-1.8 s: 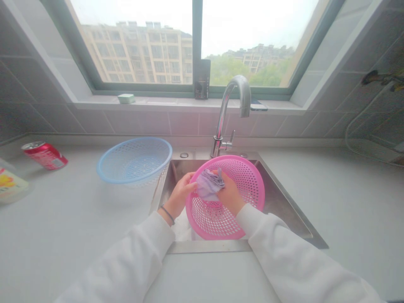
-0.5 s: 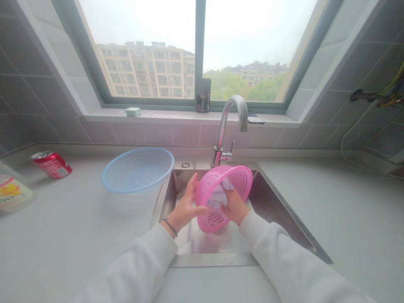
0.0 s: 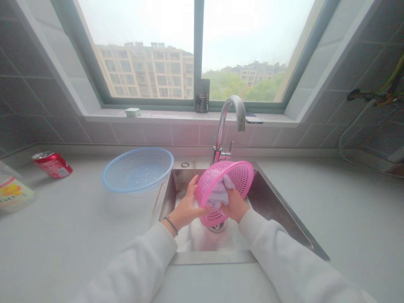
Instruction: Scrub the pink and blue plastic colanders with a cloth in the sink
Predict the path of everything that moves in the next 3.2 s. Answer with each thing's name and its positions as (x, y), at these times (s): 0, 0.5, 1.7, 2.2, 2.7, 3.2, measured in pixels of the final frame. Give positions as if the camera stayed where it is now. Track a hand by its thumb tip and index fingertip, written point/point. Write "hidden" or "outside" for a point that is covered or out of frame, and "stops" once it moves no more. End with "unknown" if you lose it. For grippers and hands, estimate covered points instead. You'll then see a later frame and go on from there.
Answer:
pink plastic colander: (224, 191) (217, 195) (224, 201) (220, 206) (219, 204) (219, 201)
light purple cloth: (212, 204) (207, 215) (211, 195) (205, 216) (203, 209) (203, 214)
left hand: (212, 209)/(197, 176) (205, 198)/(198, 177) (203, 195)/(202, 180) (206, 198)/(202, 182) (202, 192)/(200, 181) (204, 197)/(199, 179)

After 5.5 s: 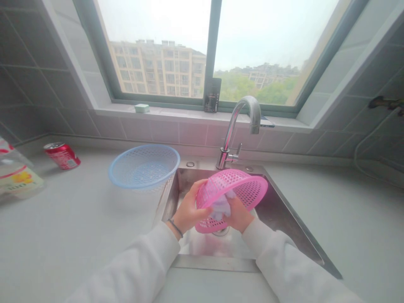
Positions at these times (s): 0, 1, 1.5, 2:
light purple cloth: (220, 205) (229, 193) (216, 202) (213, 219)
left hand: (214, 208)/(208, 181) (215, 214)/(201, 173) (213, 207)/(200, 175) (211, 201)/(200, 177)
right hand: (210, 196)/(205, 190) (230, 178)/(221, 182) (213, 191)/(207, 191) (209, 212)/(205, 204)

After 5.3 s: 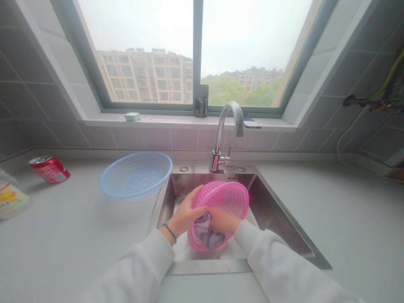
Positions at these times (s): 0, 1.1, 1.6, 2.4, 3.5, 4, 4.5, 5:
pink plastic colander: (218, 215) (216, 214) (219, 210) (218, 207) (219, 206) (218, 209) (220, 206) (219, 210)
light purple cloth: hidden (206, 229) (208, 217) (211, 196) (212, 199) (208, 230) (211, 197) (203, 221)
left hand: (208, 207)/(203, 186) (205, 202)/(200, 185) (202, 197)/(199, 184) (203, 200)/(198, 183) (203, 203)/(199, 183) (207, 207)/(203, 186) (203, 201)/(199, 184) (206, 207)/(203, 185)

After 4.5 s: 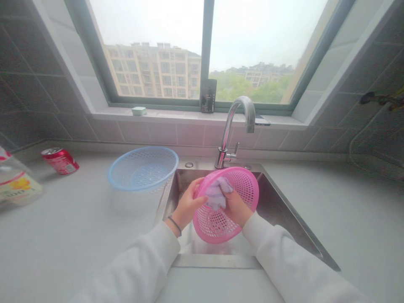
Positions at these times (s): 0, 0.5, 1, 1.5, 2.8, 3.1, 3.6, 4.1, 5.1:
pink plastic colander: (226, 204) (225, 207) (224, 207) (227, 205) (224, 213) (225, 205) (222, 210) (222, 207) (223, 211)
light purple cloth: (217, 194) (208, 217) (207, 222) (219, 190) (211, 229) (216, 192) (210, 223) (206, 214) (212, 230)
right hand: (216, 185)/(211, 184) (206, 207)/(202, 201) (205, 214)/(199, 207) (220, 183)/(217, 182) (213, 221)/(201, 215) (218, 185)/(216, 180) (209, 216)/(201, 210) (204, 208)/(200, 198) (210, 221)/(201, 216)

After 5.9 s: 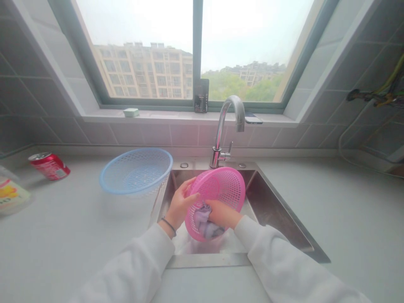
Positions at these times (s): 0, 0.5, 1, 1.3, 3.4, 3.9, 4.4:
pink plastic colander: (215, 202) (219, 201) (215, 193) (218, 199) (217, 195) (217, 194) (223, 191)
light purple cloth: (206, 222) (210, 199) (215, 210) (208, 219) (210, 213) (213, 204) (228, 193)
left hand: (200, 193)/(197, 179) (203, 198)/(200, 178) (204, 200)/(199, 178) (206, 201)/(200, 180) (206, 201)/(201, 180) (209, 207)/(203, 180) (214, 212)/(201, 178)
right hand: (205, 213)/(197, 209) (205, 188)/(199, 188) (218, 205)/(213, 200) (207, 211)/(202, 207) (216, 206)/(210, 201) (207, 190)/(201, 188) (223, 179)/(220, 183)

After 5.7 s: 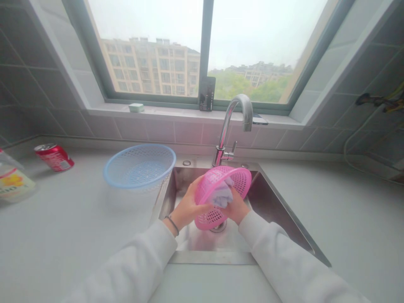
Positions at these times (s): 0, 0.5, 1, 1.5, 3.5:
pink plastic colander: (222, 195) (219, 191) (220, 187) (220, 192) (223, 197)
light purple cloth: (222, 194) (214, 208) (223, 199) (212, 216) (212, 204)
left hand: (213, 206)/(204, 176) (207, 199)/(200, 176) (216, 215)/(202, 173) (210, 202)/(200, 174) (211, 201)/(201, 176)
right hand: (215, 182)/(213, 188) (216, 204)/(210, 199) (220, 181)/(212, 184) (208, 204)/(202, 197) (206, 191)/(203, 190)

